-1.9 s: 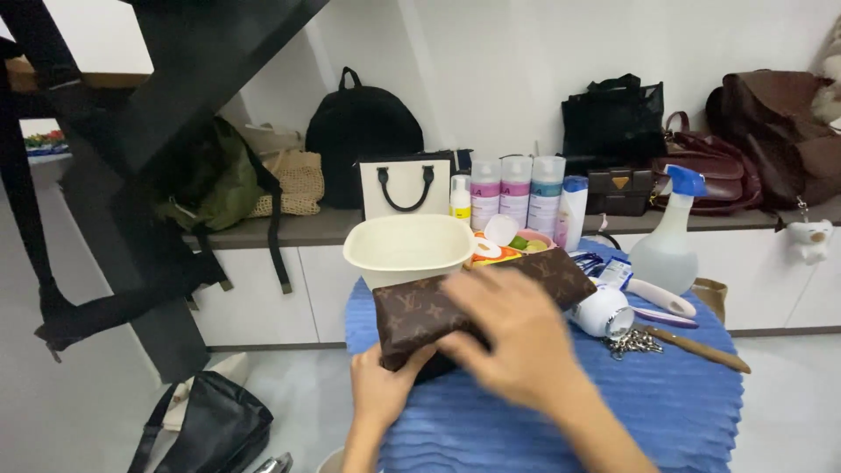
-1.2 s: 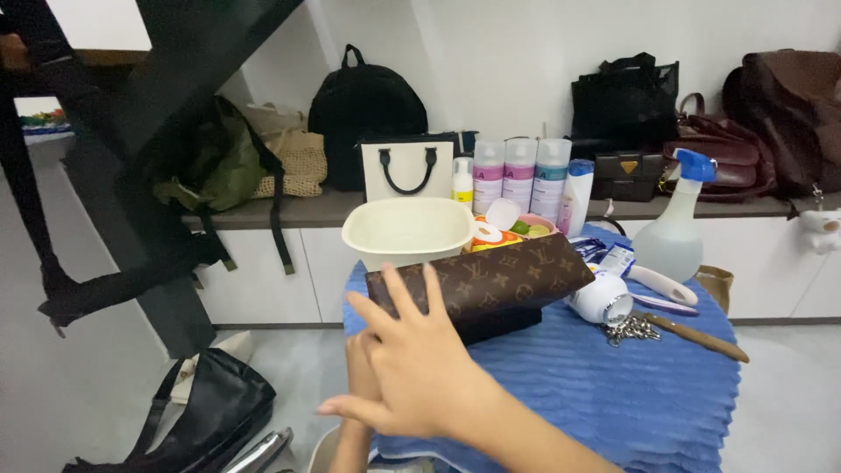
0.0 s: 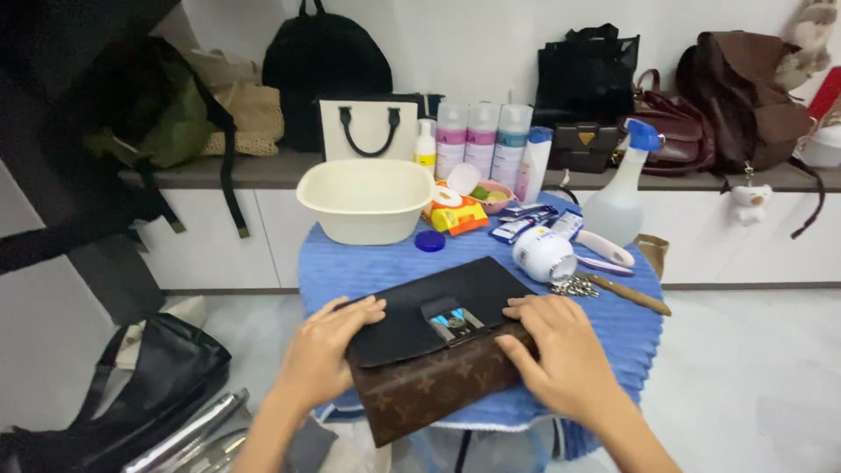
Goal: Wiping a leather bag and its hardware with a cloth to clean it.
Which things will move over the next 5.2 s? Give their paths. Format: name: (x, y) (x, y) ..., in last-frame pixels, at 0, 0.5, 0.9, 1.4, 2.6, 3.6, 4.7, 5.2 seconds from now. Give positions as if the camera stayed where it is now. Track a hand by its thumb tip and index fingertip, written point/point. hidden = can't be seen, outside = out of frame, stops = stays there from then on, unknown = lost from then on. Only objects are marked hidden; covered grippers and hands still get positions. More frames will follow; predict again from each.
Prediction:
brown monogram leather bag with black flap: (444, 347) (453, 355) (456, 354) (432, 335) (446, 341) (429, 307) (433, 280) (432, 282)
left hand: (368, 354)/(383, 318) (406, 388)/(429, 324) (418, 326)/(403, 325) (341, 255)/(311, 224) (353, 271)/(356, 295) (338, 324)/(354, 289) (386, 319)/(385, 314) (382, 323)/(384, 317)
right hand: (501, 337)/(507, 318) (469, 389)/(469, 364) (466, 388)/(475, 375) (468, 414)/(469, 369) (551, 333)/(545, 309) (498, 284)/(491, 254) (569, 289)/(557, 273) (599, 283)/(575, 264)

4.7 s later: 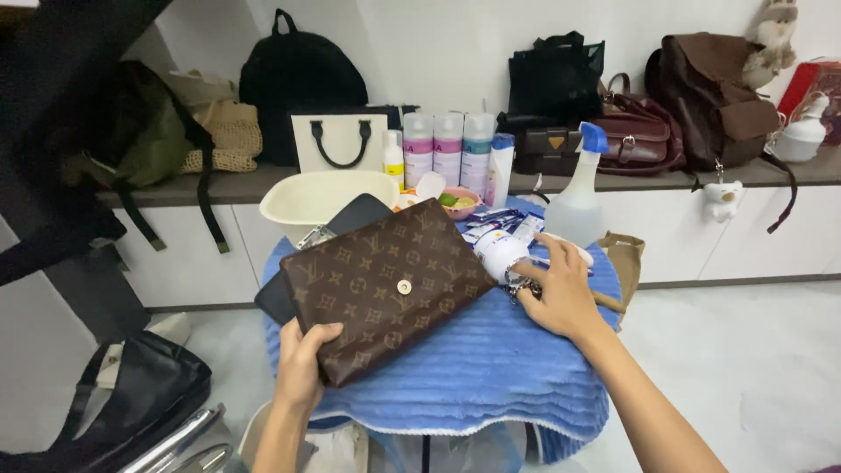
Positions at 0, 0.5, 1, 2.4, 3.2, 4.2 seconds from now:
brown monogram leather bag with black flap: (384, 286) (383, 288) (380, 288) (371, 292) stops
left hand: (336, 326)/(337, 321) (333, 331)/(336, 324) (339, 335)/(328, 344) (339, 334)/(334, 340) (334, 335)/(330, 340) (331, 335)/(315, 346)
right hand: (523, 291)/(513, 275) (547, 283)/(524, 266) (450, 238)/(446, 201) (406, 290)/(406, 231) (389, 283)/(397, 223) (394, 284)/(375, 260)

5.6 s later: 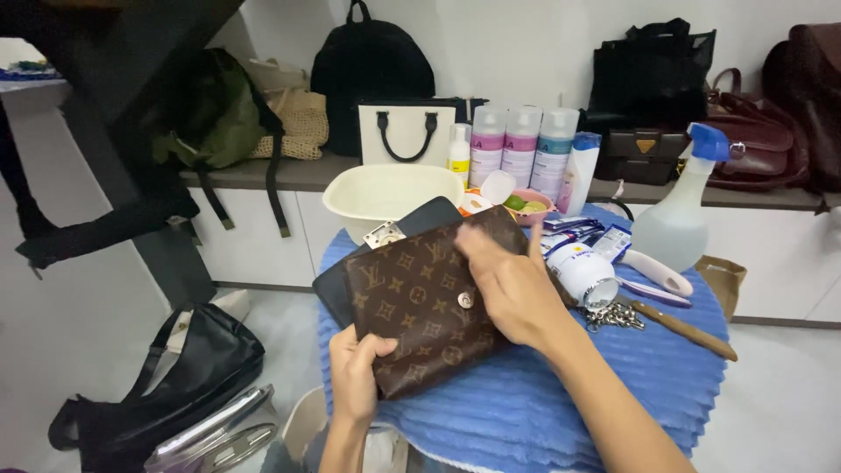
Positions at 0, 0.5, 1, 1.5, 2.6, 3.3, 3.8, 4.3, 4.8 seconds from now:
left hand: (389, 343)/(370, 353) (387, 340)/(360, 353) (390, 336)/(388, 345) (390, 330)/(391, 337) (387, 335)/(366, 348) (386, 337)/(368, 347) (389, 336)/(372, 348) (391, 332)/(374, 345) (378, 324)/(389, 342)
right hand: (477, 257)/(455, 237) (421, 322)/(397, 283) (394, 307)/(418, 242) (411, 284)/(411, 264) (410, 289)/(415, 230) (399, 325)/(396, 257) (412, 328)/(385, 307) (323, 349)/(318, 277) (350, 333)/(351, 284)

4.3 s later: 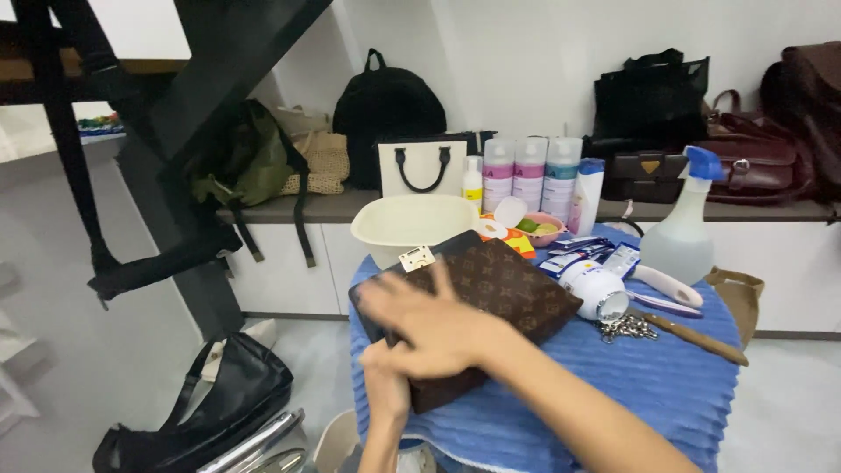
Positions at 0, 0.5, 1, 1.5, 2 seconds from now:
left hand: (422, 348)/(407, 360) (408, 343)/(418, 360) (417, 344)/(422, 360) (417, 346)/(421, 353) (412, 307)/(425, 324)
right hand: (367, 360)/(358, 299) (390, 344)/(387, 304) (369, 378)/(364, 309) (444, 343)/(432, 324) (630, 293)/(629, 298)

